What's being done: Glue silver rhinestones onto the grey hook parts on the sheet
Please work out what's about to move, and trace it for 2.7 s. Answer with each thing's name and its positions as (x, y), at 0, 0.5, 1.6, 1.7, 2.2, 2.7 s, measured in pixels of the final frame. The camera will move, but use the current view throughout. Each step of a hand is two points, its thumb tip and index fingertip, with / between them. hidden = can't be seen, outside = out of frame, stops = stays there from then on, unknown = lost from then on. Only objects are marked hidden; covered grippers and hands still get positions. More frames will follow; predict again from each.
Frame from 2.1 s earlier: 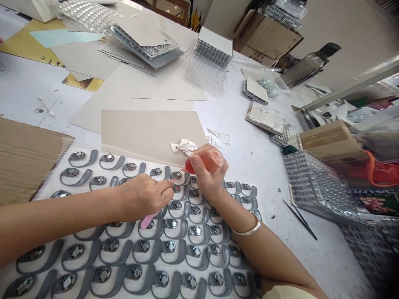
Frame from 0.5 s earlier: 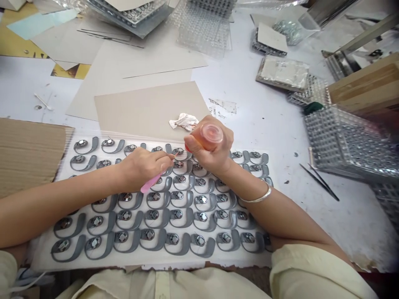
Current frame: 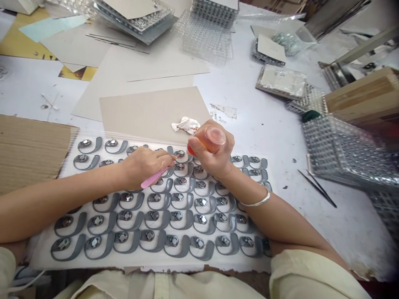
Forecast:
pink-handled pick tool: (155, 177) (155, 170) (155, 168) (155, 167) (152, 157) (152, 154)
left hand: (170, 165)/(171, 164) (169, 162)/(172, 163) (168, 162)/(171, 162) (168, 161)/(171, 162) (170, 157)/(171, 157) (171, 156)/(172, 156)

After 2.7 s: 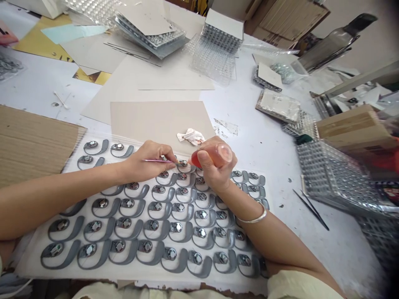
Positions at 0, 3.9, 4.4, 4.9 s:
red squeeze glue bottle: (213, 156) (335, 200) (353, 210) (319, 192)
pink-handled pick tool: (158, 161) hidden (125, 173) (149, 181)
right hand: (198, 150)/(199, 158) (371, 189)/(334, 189) outside/(329, 188) (345, 179)/(321, 182)

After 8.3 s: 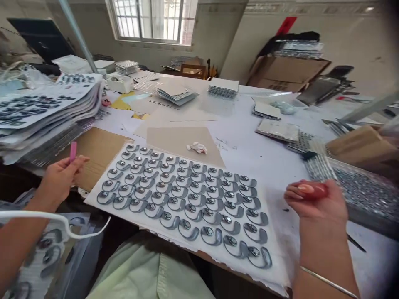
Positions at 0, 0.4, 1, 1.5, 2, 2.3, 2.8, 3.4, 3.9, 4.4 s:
red squeeze glue bottle: (311, 191) (303, 190) (267, 157) (204, 145) (198, 150) (196, 152) stops
pink-handled pick tool: hidden (160, 138) (166, 165) (164, 180) (162, 185) (161, 188) stops
right hand: (324, 183)/(319, 186) (314, 180)/(297, 182) (275, 143)/(266, 154) (198, 137)/(201, 146) (192, 145)/(193, 153) (189, 148)/(191, 154) stops

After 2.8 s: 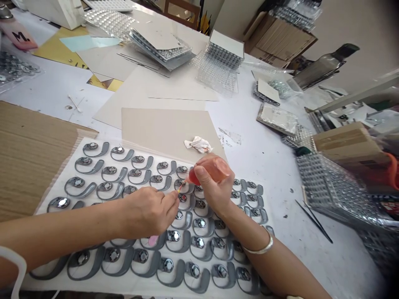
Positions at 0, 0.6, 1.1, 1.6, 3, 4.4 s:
red squeeze glue bottle: (209, 172) (210, 172) (210, 172) (211, 172) (215, 173) (214, 183)
right hand: (196, 165)/(198, 173) (197, 165)/(199, 171) (197, 165)/(199, 173) (198, 164)/(199, 171) (202, 165)/(203, 171) (194, 176)/(201, 182)

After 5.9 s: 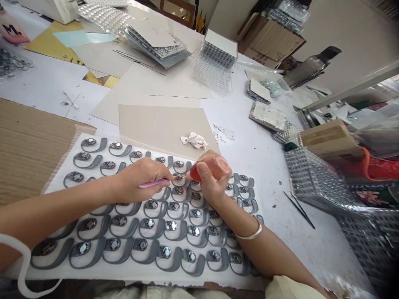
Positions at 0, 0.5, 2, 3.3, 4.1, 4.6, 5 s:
red squeeze glue bottle: (210, 169) (209, 174) (235, 185) (209, 185) (209, 186) (210, 188) (214, 190)
pink-handled pick tool: (155, 183) (154, 180) (153, 232) (154, 249) stops
left hand: (168, 180)/(173, 184) (168, 180)/(173, 183) (162, 210)/(177, 210) (165, 213)/(172, 209) stops
right hand: (199, 162)/(198, 171) (196, 169)/(197, 173) (225, 175)/(221, 181) (197, 176)/(195, 186) (196, 178)/(195, 185) (195, 180)/(191, 187) (201, 183)/(196, 189)

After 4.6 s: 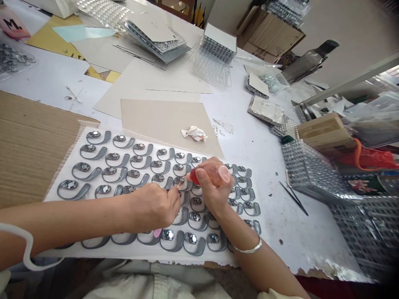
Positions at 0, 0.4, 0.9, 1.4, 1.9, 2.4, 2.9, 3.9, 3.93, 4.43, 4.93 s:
red squeeze glue bottle: (211, 174) (215, 176) (212, 175) (213, 176) (214, 181) (214, 182) (215, 182) (212, 183) (212, 183) (252, 176) (281, 183)
pink-handled pick tool: (159, 230) (158, 230) (158, 231) (158, 230) (157, 229) (157, 222) (159, 203) (161, 194) (161, 194) (162, 189) hidden
left hand: (168, 199)/(174, 197) (167, 198)/(174, 197) (166, 198)/(173, 198) (167, 199)/(173, 197) (167, 198)/(173, 196) (161, 204)/(168, 199) (160, 192)/(169, 192) (167, 188)/(174, 190) (167, 188)/(174, 190) (171, 187)/(178, 188) unknown
right hand: (197, 168)/(193, 175) (202, 170)/(198, 176) (199, 168)/(198, 173) (200, 169)/(197, 178) (198, 174)/(201, 181) (198, 176)/(200, 181) (199, 176)/(200, 185) (198, 176)/(196, 180) (198, 176)/(196, 180) (252, 163)/(238, 172) (265, 174)/(259, 170)

